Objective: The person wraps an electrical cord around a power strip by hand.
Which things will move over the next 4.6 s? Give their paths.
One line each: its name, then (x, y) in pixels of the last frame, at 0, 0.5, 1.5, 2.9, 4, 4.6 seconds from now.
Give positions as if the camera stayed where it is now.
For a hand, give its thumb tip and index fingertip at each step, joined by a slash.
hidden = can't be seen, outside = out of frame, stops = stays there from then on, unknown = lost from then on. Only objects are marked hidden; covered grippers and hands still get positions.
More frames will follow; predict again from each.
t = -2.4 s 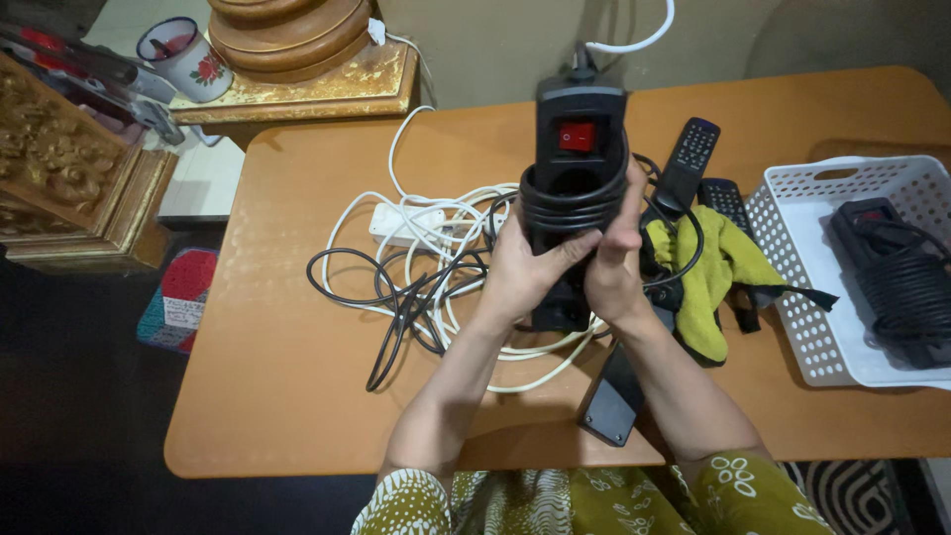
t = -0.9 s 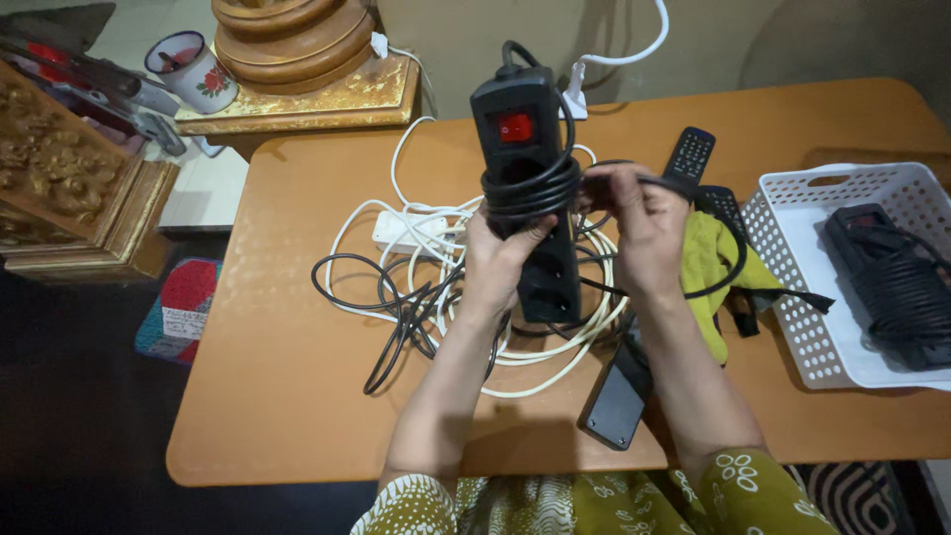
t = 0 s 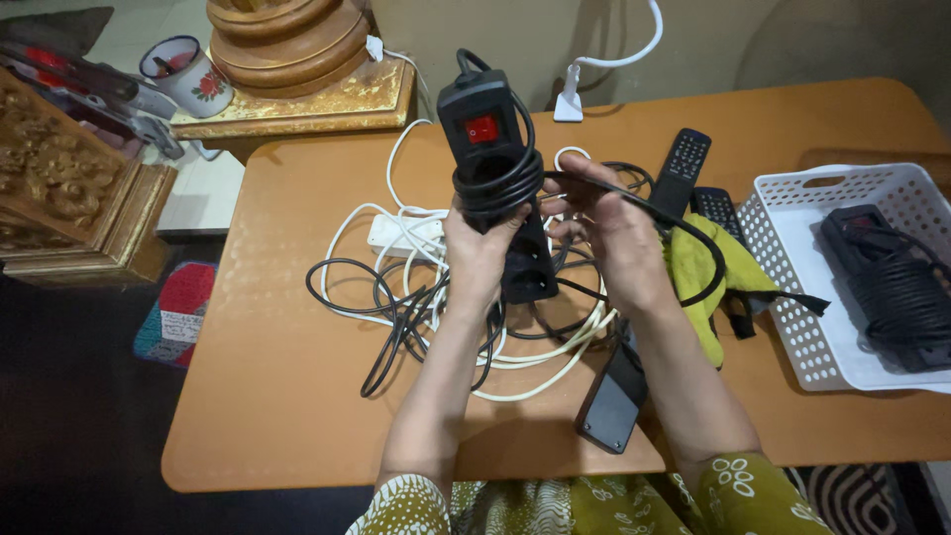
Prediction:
black power strip with red switch and black cord: (501, 189) (497, 195) (512, 205) (416, 177) (330, 177) (453, 187)
left hand: (530, 207)/(507, 184) (500, 212)/(516, 189) (531, 237)/(519, 202) (445, 194)/(419, 170) (342, 177)/(343, 163) (481, 204)/(458, 166)
right hand: (602, 206)/(567, 162) (666, 156)/(598, 166) (700, 149)/(717, 104) (683, 233)/(657, 171) (682, 156)/(668, 137) (761, 133)/(781, 122)

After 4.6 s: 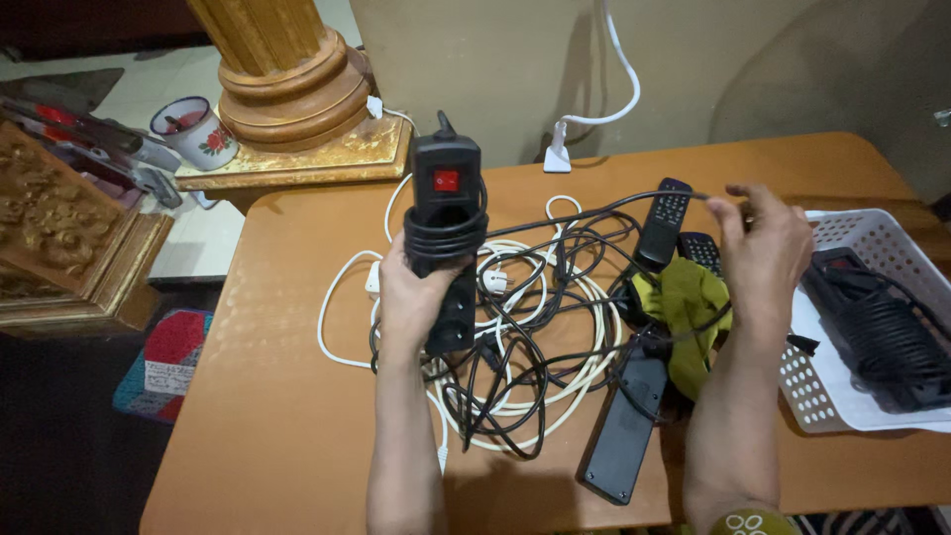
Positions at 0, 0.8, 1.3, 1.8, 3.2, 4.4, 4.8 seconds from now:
black power strip with red switch and black cord: (446, 244) (470, 246) (469, 244) (502, 263) (518, 269) (406, 234) (526, 274)
left hand: (472, 259)/(450, 225) (492, 258)/(476, 236) (495, 246)/(459, 229) (506, 281)/(469, 253) (526, 291)/(499, 232) (435, 249)/(364, 206) (521, 303)/(491, 233)
right hand: (721, 196)/(737, 187) (585, 229)/(563, 211) (536, 273)/(530, 261) (532, 278)/(530, 279) (538, 278)/(535, 275) (561, 356)/(579, 231) (741, 254)/(667, 210)

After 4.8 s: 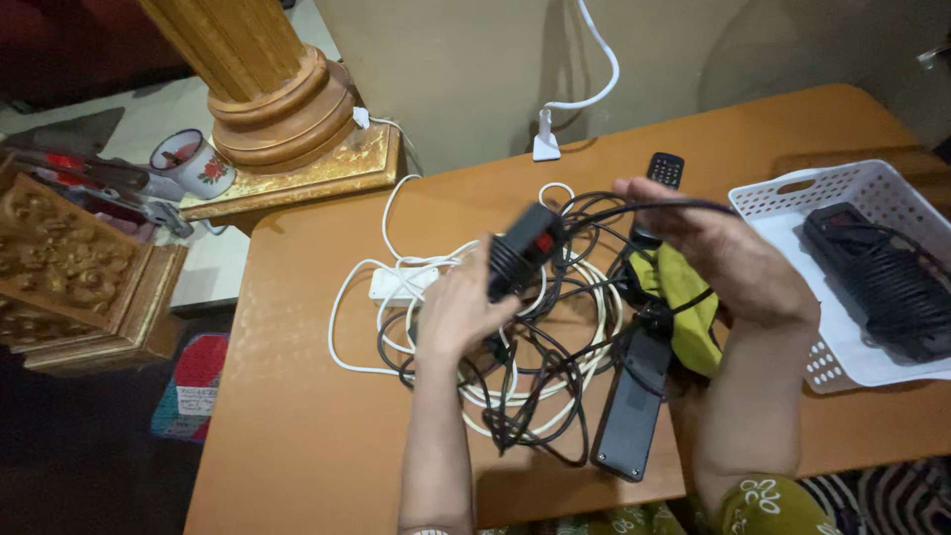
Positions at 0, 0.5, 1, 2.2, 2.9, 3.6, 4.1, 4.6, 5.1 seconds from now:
black power strip with red switch and black cord: (508, 267) (583, 342) (500, 254) (510, 235) (523, 233) (532, 231) (532, 228) (532, 234) (524, 255)
left hand: (511, 295)/(475, 230) (560, 387)/(594, 296) (488, 270)/(505, 238) (505, 258)/(489, 211) (490, 253)/(492, 214) (486, 249)/(485, 211) (492, 252)/(360, 250) (489, 259)/(466, 221) (476, 284)/(508, 240)
right hand: (709, 225)/(637, 188) (620, 188)/(582, 192) (641, 237)/(585, 208) (521, 259)/(523, 214) (534, 257)/(545, 197) (545, 262)/(553, 200) (541, 271)/(564, 189) (544, 274)/(559, 197) (549, 289)/(539, 221)

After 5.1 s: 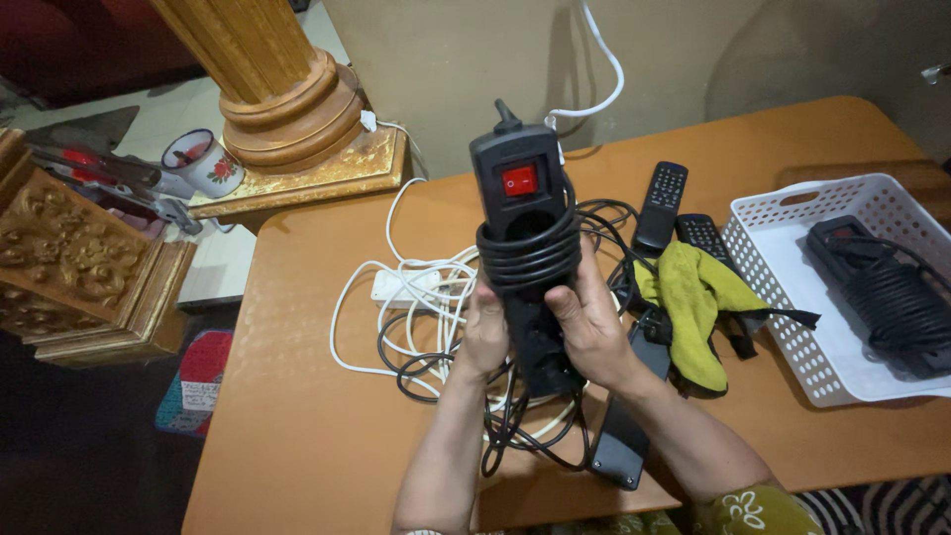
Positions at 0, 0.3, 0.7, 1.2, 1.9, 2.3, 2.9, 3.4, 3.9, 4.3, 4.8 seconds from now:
black power strip with red switch and black cord: (530, 259) (513, 266) (500, 274) (489, 264) (466, 271) (464, 278) (472, 255) (475, 254) (494, 237) (485, 244) (481, 242)
left hand: (482, 287)/(514, 243) (481, 308)/(503, 240) (490, 311)/(498, 237) (492, 287)/(498, 229) (462, 302)/(471, 218) (458, 316)/(471, 225) (470, 275)/(462, 206) (479, 275)/(480, 230) (501, 262)/(496, 229) (519, 267)/(515, 241) (513, 258)/(501, 235)
right hand: (555, 293)/(546, 225) (537, 297)/(542, 224) (515, 313)/(540, 223) (531, 295)/(550, 205) (511, 315)/(496, 266) (503, 331)/(481, 265) (505, 295)/(496, 237) (507, 282)/(510, 233) (522, 266)/(525, 229) (519, 273)/(525, 227) (508, 269)/(511, 232)

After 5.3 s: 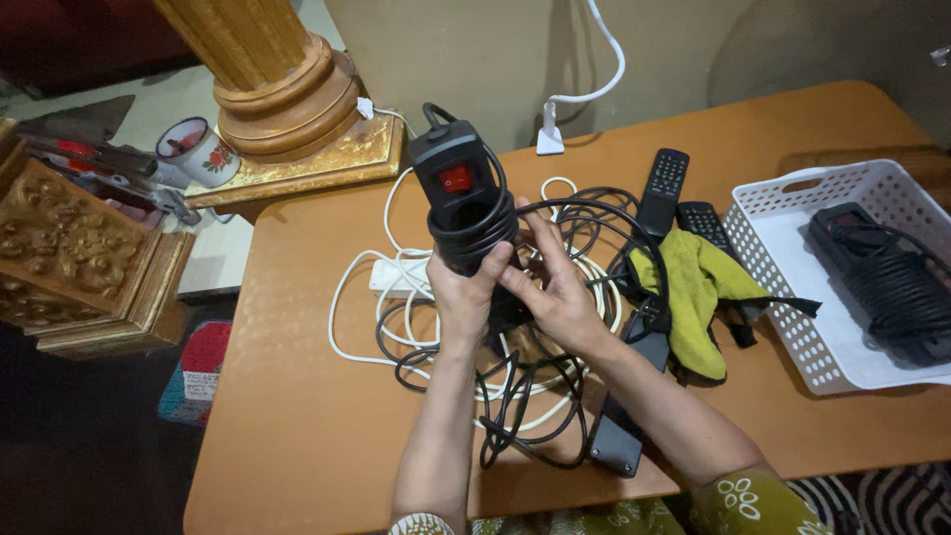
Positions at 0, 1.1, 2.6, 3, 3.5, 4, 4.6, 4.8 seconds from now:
black power strip with red switch and black cord: (474, 229) (453, 228) (462, 229) (443, 232) (435, 241) (410, 228) (436, 237) (444, 240)
left hand: (507, 246)/(485, 218) (488, 240)/(469, 217) (497, 243)/(473, 217) (443, 260)/(468, 221) (410, 261)/(461, 222) (408, 252)/(438, 211) (444, 265)/(469, 225) (452, 268)/(475, 229)
right hand: (500, 271)/(520, 201) (549, 248)/(565, 192) (564, 221)/(589, 171) (568, 212)/(561, 205) (566, 274)/(558, 258) (528, 291)/(525, 267) (543, 238)/(513, 213) (547, 233)/(527, 233)

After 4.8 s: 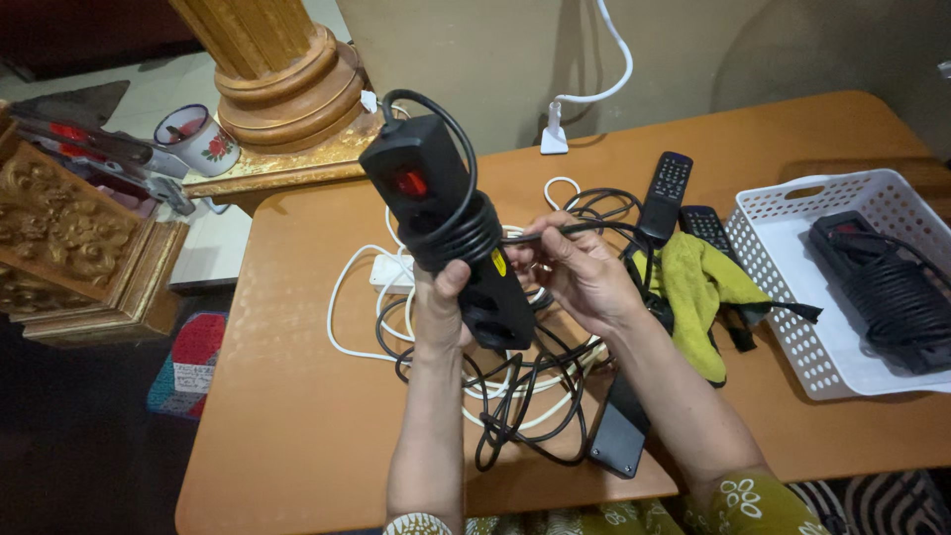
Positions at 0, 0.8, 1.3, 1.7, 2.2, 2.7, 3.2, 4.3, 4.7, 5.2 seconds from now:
black power strip with red switch and black cord: (452, 236) (486, 254) (485, 251) (497, 254) (451, 233) (442, 230) (462, 236) (507, 259) (520, 257) (434, 237)
left hand: (461, 265)/(483, 226) (508, 287)/(505, 241) (505, 282)/(504, 240) (511, 286)/(510, 244) (472, 250)/(471, 229) (467, 243)/(460, 223) (481, 236)/(479, 230) (535, 277)/(471, 224) (540, 284)/(486, 221) (476, 244)/(394, 215)
right hand: (555, 233)/(535, 232) (546, 243)/(542, 250) (549, 243)/(544, 249) (550, 250)/(549, 259) (541, 291)/(532, 261) (561, 240)/(580, 193) (585, 234)/(585, 232) (543, 284)/(547, 277) (526, 303)/(533, 284) (533, 315)/(525, 279)

